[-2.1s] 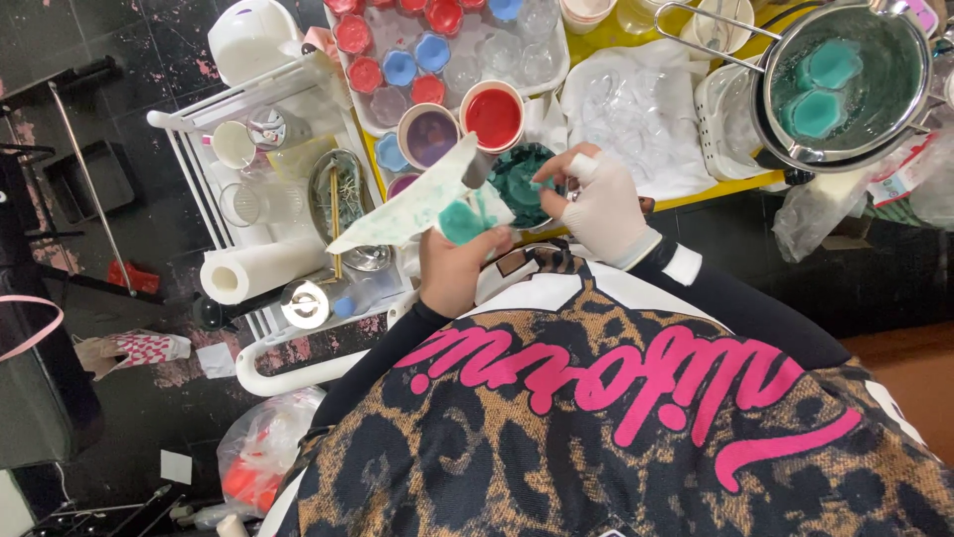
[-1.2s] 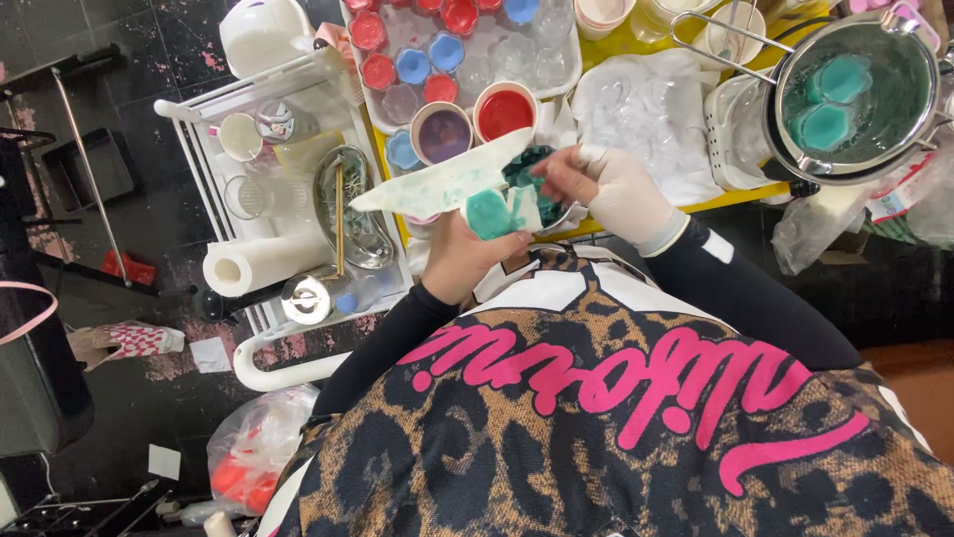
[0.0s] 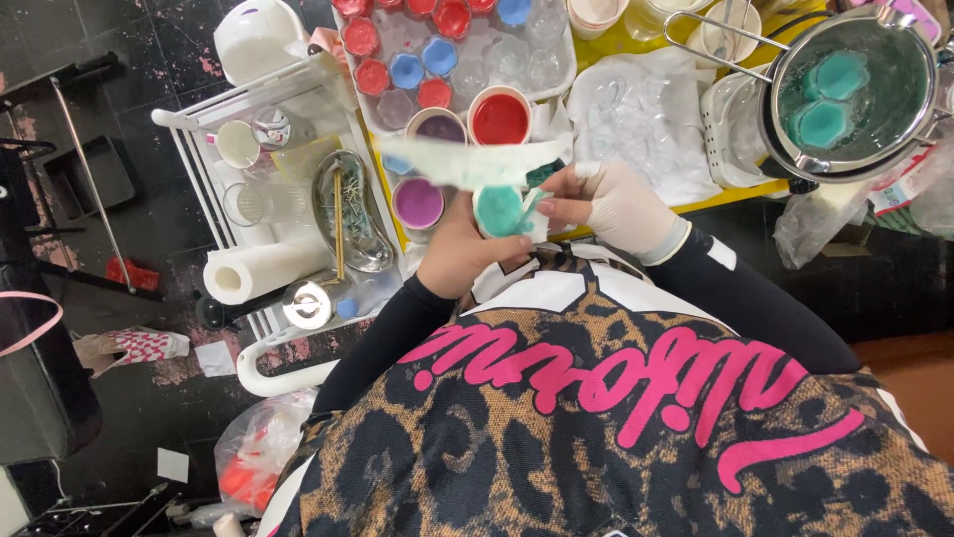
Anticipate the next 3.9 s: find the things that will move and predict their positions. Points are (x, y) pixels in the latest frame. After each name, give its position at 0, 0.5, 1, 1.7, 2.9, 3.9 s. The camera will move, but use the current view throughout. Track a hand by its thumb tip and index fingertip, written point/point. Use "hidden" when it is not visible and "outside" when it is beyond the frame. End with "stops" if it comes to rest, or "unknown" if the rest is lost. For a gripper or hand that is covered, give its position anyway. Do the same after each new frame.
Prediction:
torn paper cup with teal wax: (498, 204) (496, 168) (501, 171) (502, 173) (513, 167) (517, 167)
left hand: (523, 238)/(504, 188) (512, 206)/(482, 149) (522, 212)/(485, 141) (523, 213)/(501, 149) (536, 206)/(510, 138) (520, 182)/(524, 172)

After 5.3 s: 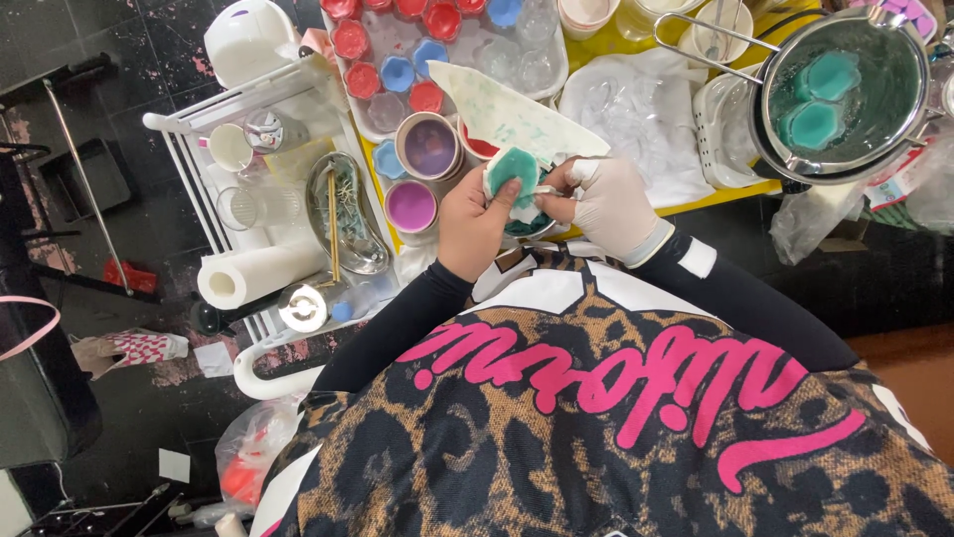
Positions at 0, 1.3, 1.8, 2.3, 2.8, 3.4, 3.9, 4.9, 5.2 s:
torn paper cup with teal wax: (513, 169) (485, 170) (487, 187) (469, 172) (469, 175) (481, 178) (490, 185) stops
left hand: (516, 183)/(518, 166) (507, 175)/(511, 164) (501, 187)/(522, 185) (480, 166)/(493, 156) (481, 170)/(492, 152) (508, 183)/(512, 172) (513, 196)/(519, 181) (513, 194)/(515, 174) (516, 191)/(520, 173)
right hand: (541, 206)/(545, 199) (544, 172)/(559, 151) (525, 200)/(534, 175) (542, 220)/(528, 211) (547, 176)/(545, 173) (542, 193)/(546, 184) (544, 208)/(552, 196) (541, 209)/(541, 194) (540, 206)/(543, 192)

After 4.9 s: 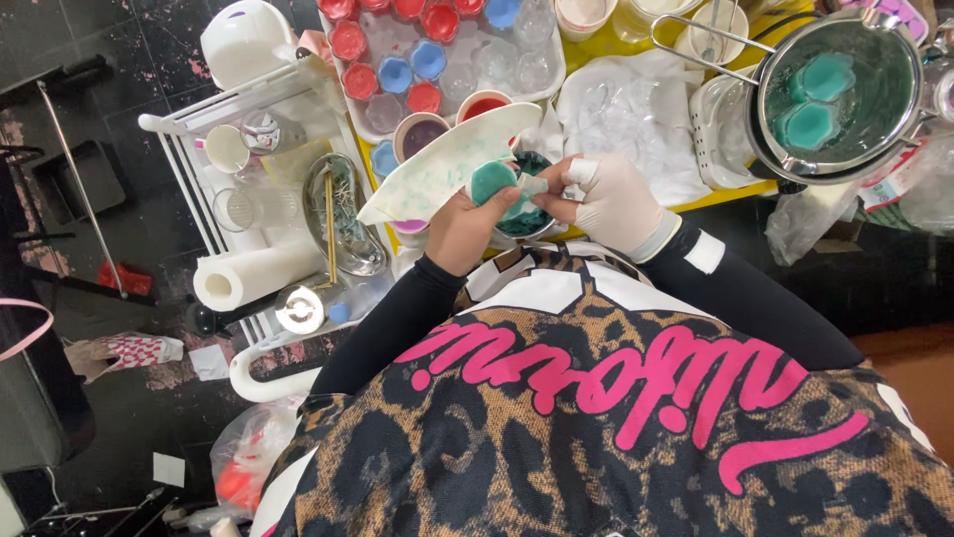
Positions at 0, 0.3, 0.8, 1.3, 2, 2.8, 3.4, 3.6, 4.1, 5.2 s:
torn paper cup with teal wax: (489, 180) (493, 177) (477, 171) (489, 179) (468, 175) (489, 178) (496, 185) (491, 181) (493, 184) (494, 195)
left hand: (513, 192)/(514, 172) (516, 189)/(519, 171) (494, 168)/(511, 166) (505, 178)/(515, 165) (481, 168)/(493, 155) (512, 186)/(512, 177) (519, 192)/(527, 177) (513, 187)/(520, 176) (515, 190)/(526, 175) (518, 192)/(526, 184)
right hand: (541, 207)/(540, 192) (539, 204)/(543, 190) (539, 195)/(551, 148) (536, 195)/(544, 186) (531, 200)/(540, 171) (542, 215)/(546, 147) (543, 211)/(551, 151) (543, 209)/(539, 146) (544, 209)/(536, 151) (552, 175)/(547, 178)

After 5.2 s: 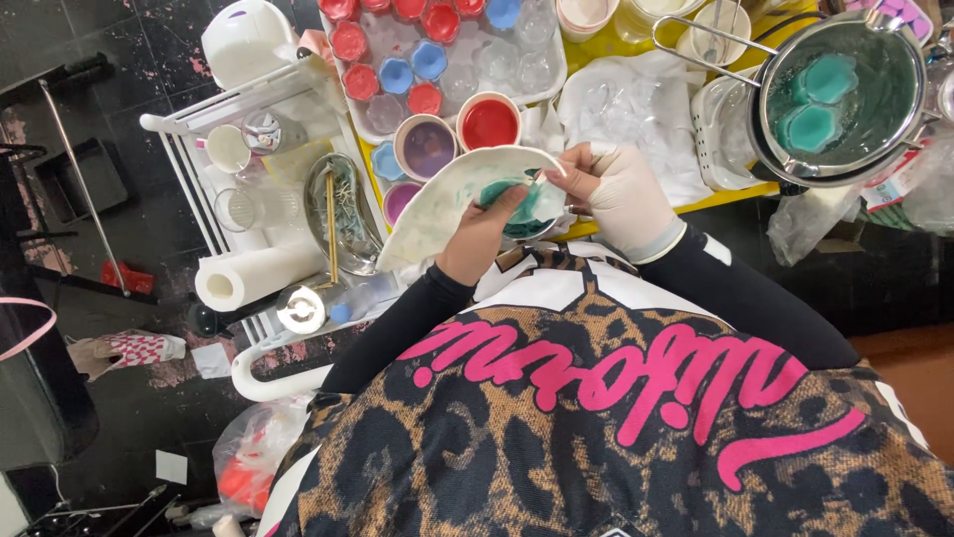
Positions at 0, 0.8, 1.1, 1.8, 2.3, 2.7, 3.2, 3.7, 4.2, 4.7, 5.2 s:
torn paper cup with teal wax: (493, 194) (445, 232) (440, 157) (468, 158) (462, 137) (469, 147) stops
small teal-stained paper scrap: (547, 198) (562, 165) (585, 166) (578, 177) (576, 181) (566, 189) (529, 187) (521, 194) (517, 191) (517, 195) (512, 197)
left hand: (518, 191)/(526, 183) (479, 205)/(480, 194) (461, 164)/(454, 154) (489, 133)/(436, 127) (475, 131)/(433, 93) (468, 148)/(457, 145) (515, 196)/(513, 204) (517, 197)/(519, 189) (521, 195)/(517, 175) (525, 201)/(520, 181) (516, 201)/(511, 184)
right hand: (552, 174)/(547, 177) (583, 145)/(574, 149) (604, 136)/(598, 141) (582, 170)/(605, 126) (574, 172)/(568, 144) (564, 174)/(578, 153) (538, 189)/(539, 163) (559, 206)/(555, 173) (559, 207)/(551, 175) (554, 210)/(556, 182) (547, 211)/(550, 182)

